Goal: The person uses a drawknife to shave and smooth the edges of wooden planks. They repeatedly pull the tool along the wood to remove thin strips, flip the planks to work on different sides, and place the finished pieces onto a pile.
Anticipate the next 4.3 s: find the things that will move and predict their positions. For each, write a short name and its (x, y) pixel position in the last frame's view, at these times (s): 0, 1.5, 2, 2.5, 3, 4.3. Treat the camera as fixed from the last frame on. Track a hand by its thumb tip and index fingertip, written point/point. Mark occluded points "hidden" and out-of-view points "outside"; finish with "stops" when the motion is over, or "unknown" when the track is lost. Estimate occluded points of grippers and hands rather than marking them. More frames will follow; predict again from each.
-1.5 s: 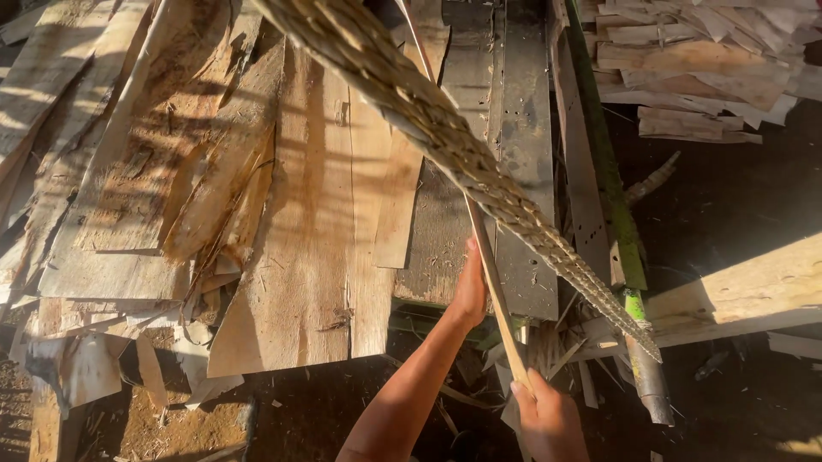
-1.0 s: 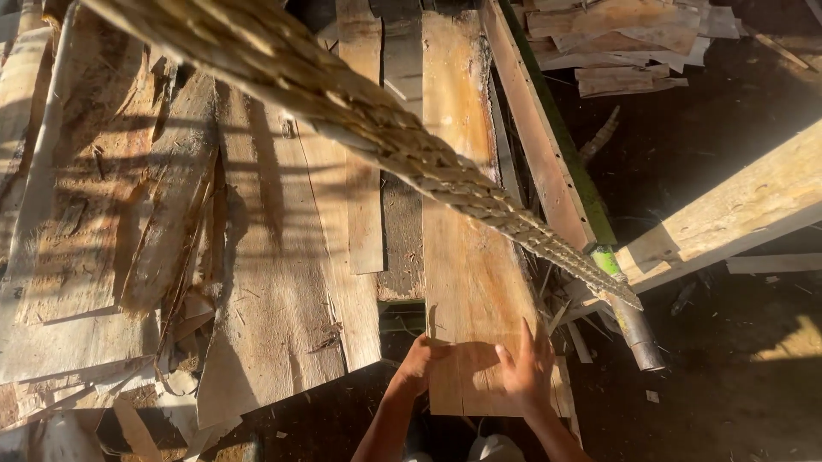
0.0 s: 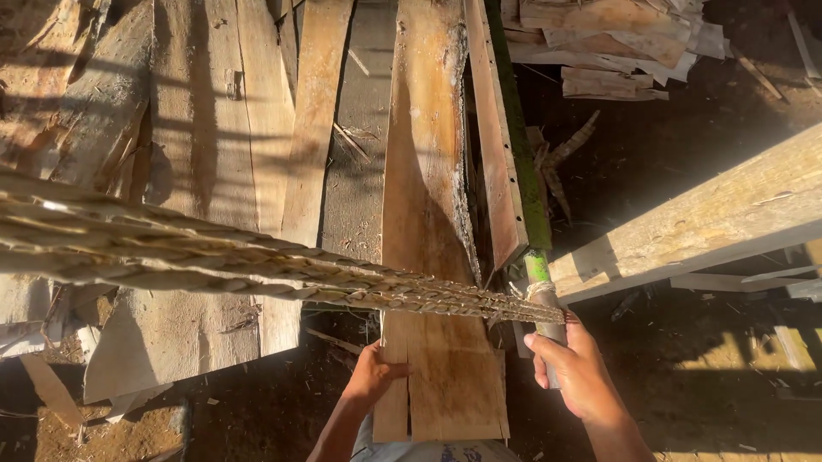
orange-stained veneer plank: (430, 218) (440, 181) (439, 216) (441, 218) (448, 197) (418, 185)
long cutting blade with green pipe handle: (511, 154) (485, 155) (483, 152) (481, 180) (492, 176) (499, 158)
left hand: (412, 363)/(409, 337) (425, 274)/(417, 267) (422, 334)/(420, 312) (426, 330)/(423, 307) (435, 268)/(427, 256) (389, 317)/(394, 317)
right hand: (527, 337)/(531, 314) (502, 335)/(515, 321) (525, 344)/(527, 318) (497, 354)/(510, 336) (511, 353)/(527, 332) (515, 339)/(521, 331)

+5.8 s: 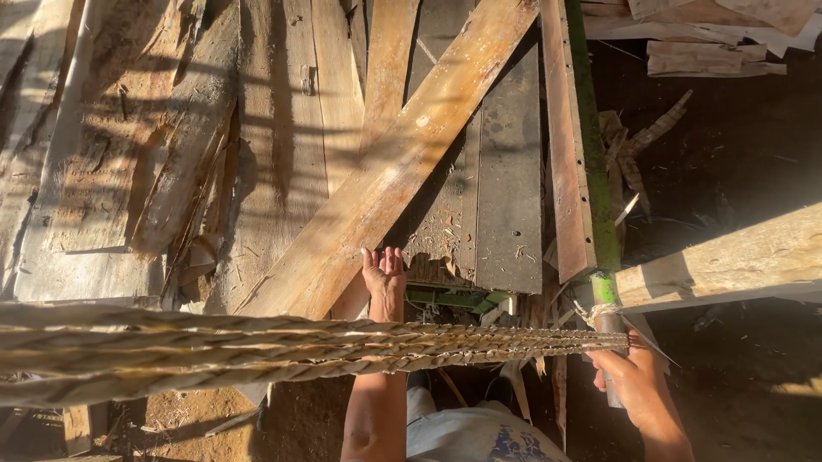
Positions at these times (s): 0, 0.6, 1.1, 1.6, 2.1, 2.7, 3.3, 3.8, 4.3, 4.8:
orange-stained veneer plank: (385, 173) (284, 215) (295, 213) (343, 193) (340, 201) (339, 198) (316, 211) (318, 263) (262, 294) outside
long cutting blade with green pipe handle: (578, 154) (573, 162) (570, 178) (574, 197) (575, 193) (581, 180) (565, 181) (592, 177) stops
left hand: (359, 248)/(373, 250) (268, 257)/(281, 261) (274, 234)/(267, 237) (400, 218)/(393, 222) (379, 225)/(375, 224) (381, 224)/(372, 226) (375, 236)/(361, 239) (389, 313)/(380, 300) (309, 339)/(300, 323) outside
right hand: (590, 348)/(595, 346) (592, 353)/(598, 345) (589, 359)/(595, 344) (581, 352)/(596, 337) (577, 348)/(594, 325) (578, 348)/(596, 326) (574, 345)/(587, 340) (559, 344)/(565, 337) unknown

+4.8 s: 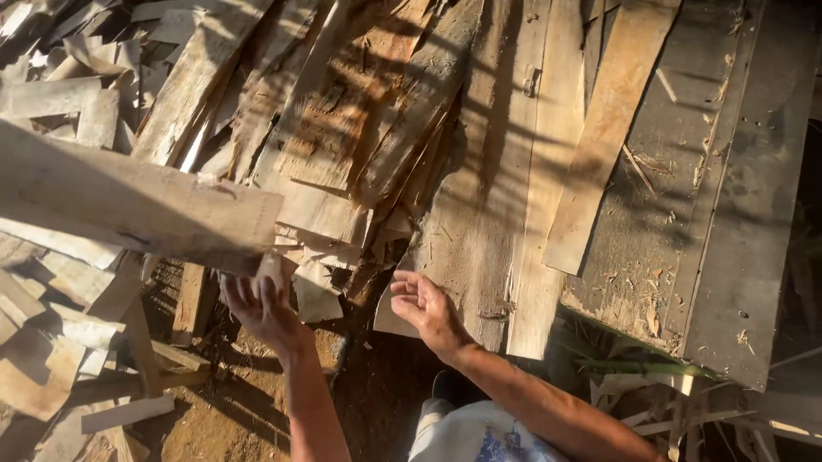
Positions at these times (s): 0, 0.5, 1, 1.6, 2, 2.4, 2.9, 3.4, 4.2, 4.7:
narrow veneer strip: (606, 128) (606, 128) (603, 178) (592, 158) (624, 167) (718, 205) (736, 253) (775, 287) (741, 286) (746, 291)
left hand: (271, 284)/(229, 285) (512, 356)/(508, 333) (572, 278)/(541, 254) (537, 244)/(529, 251) (602, 247)/(583, 223) (700, 318)/(669, 278) (695, 392)/(667, 352) (693, 425)/(684, 381) (685, 408)/(668, 368) (690, 410)/(673, 367)
right hand: (401, 307)/(400, 283) (550, 375)/(548, 364) (640, 424)/(630, 414) (686, 437)/(668, 427) unknown

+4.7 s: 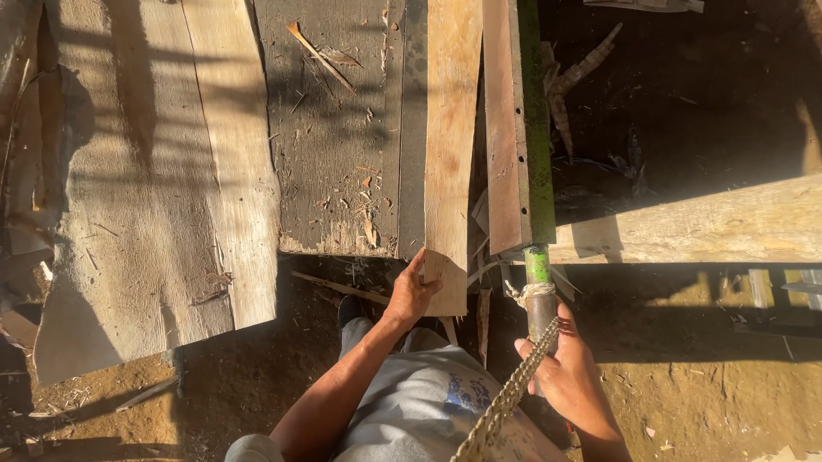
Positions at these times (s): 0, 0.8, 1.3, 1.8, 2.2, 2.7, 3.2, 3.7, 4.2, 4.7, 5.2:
narrow veneer strip: (450, 148) (450, 141) (449, 125) (452, 129) (444, 91) (409, 110) (392, 106) (367, 115) (347, 125) (55, 270) outside
long cutting blade with green pipe handle: (520, 141) (504, 139) (505, 138) (503, 144) (489, 115) (502, 87) (505, 77) (494, 71) stops
left hand: (439, 284)/(424, 248) (446, 275)/(428, 241) (443, 234)/(422, 202) (442, 231)/(423, 196) (432, 233)/(412, 201) (380, 304)/(372, 286) (382, 246)/(377, 228) (406, 211)/(396, 195) (323, 85)/(294, 53) outside (28, 371)/(5, 368)
right hand: (517, 340)/(537, 297) (502, 325)/(519, 291) (505, 326)/(520, 294) (497, 323)/(512, 298) (488, 319)/(499, 296) (499, 310)/(511, 288) (510, 305)/(514, 284) (472, 312)/(468, 300) (472, 319)/(470, 310) (409, 302)/(404, 289) (124, 368)/(104, 351)

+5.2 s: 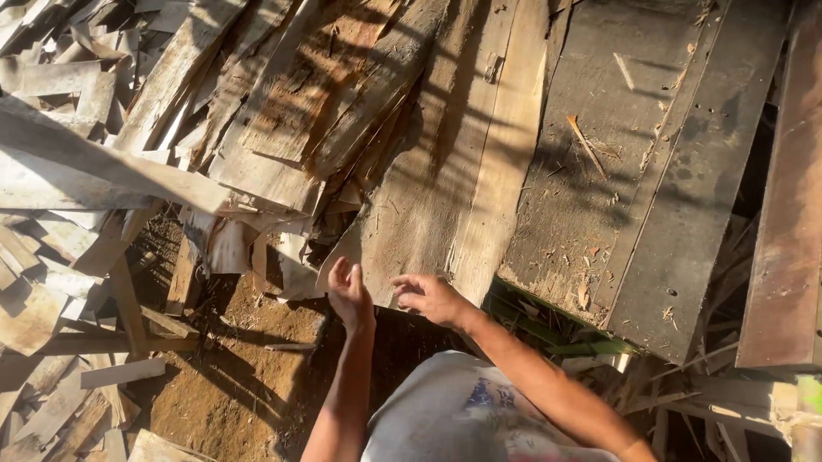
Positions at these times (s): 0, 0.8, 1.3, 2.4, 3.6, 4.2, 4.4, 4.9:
wide pale veneer sheet: (456, 160) (473, 153) (497, 192) (621, 224) (619, 254) (607, 242) (599, 237) (566, 226)
jagged pale veneer strip: hidden hidden hidden hidden hidden (753, 255) (758, 246) (762, 241)
left hand: (354, 266)/(343, 257) (389, 276)/(364, 277) (430, 291)/(434, 291) (436, 280)/(484, 296) (528, 305)/(518, 280) (523, 310)/(519, 309) (517, 311)/(513, 310) (497, 307)/(491, 301)
right hand: (401, 298)/(393, 281) (487, 295)/(494, 291) (535, 284)/(559, 285) (616, 380)/(618, 376) (660, 396)/(649, 400) (639, 412)/(643, 420) (642, 416)/(632, 417) (637, 442)/(629, 438)

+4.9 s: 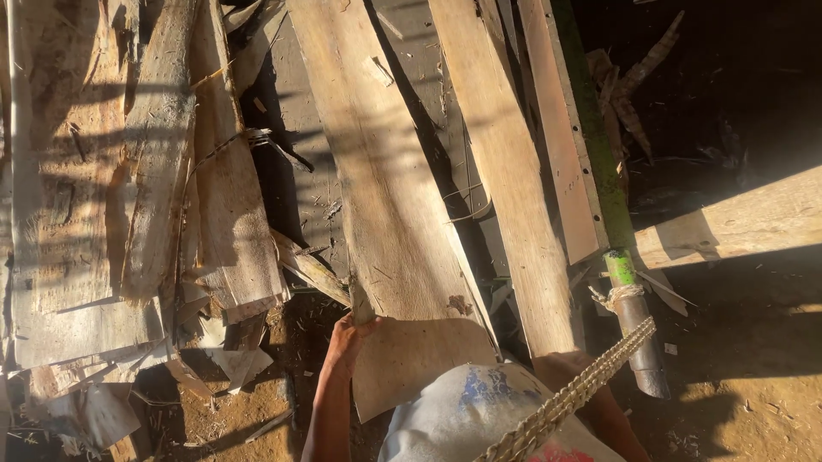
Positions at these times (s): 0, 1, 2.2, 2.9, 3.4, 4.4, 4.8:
wide pale veneer sheet: (392, 205) (359, 213) (359, 215) (327, 208) (325, 197) (454, 134) (480, 155)
jagged pale veneer strip: (507, 180) (464, 182) (403, 225) (403, 225) (428, 255) (352, 66) (352, 66)
left hand: (379, 320)/(374, 314) (349, 275)/(341, 259) (329, 288)/(317, 270) (306, 285)/(297, 268) (313, 308)/(299, 285) (417, 212)/(400, 196) (402, 298)/(409, 296)
right hand: (552, 347)/(547, 343) (527, 348)/(528, 328) (427, 230)/(430, 237) (454, 326)/(453, 317) (510, 327)/(524, 332) (549, 270)/(519, 260) (531, 331)/(532, 304)

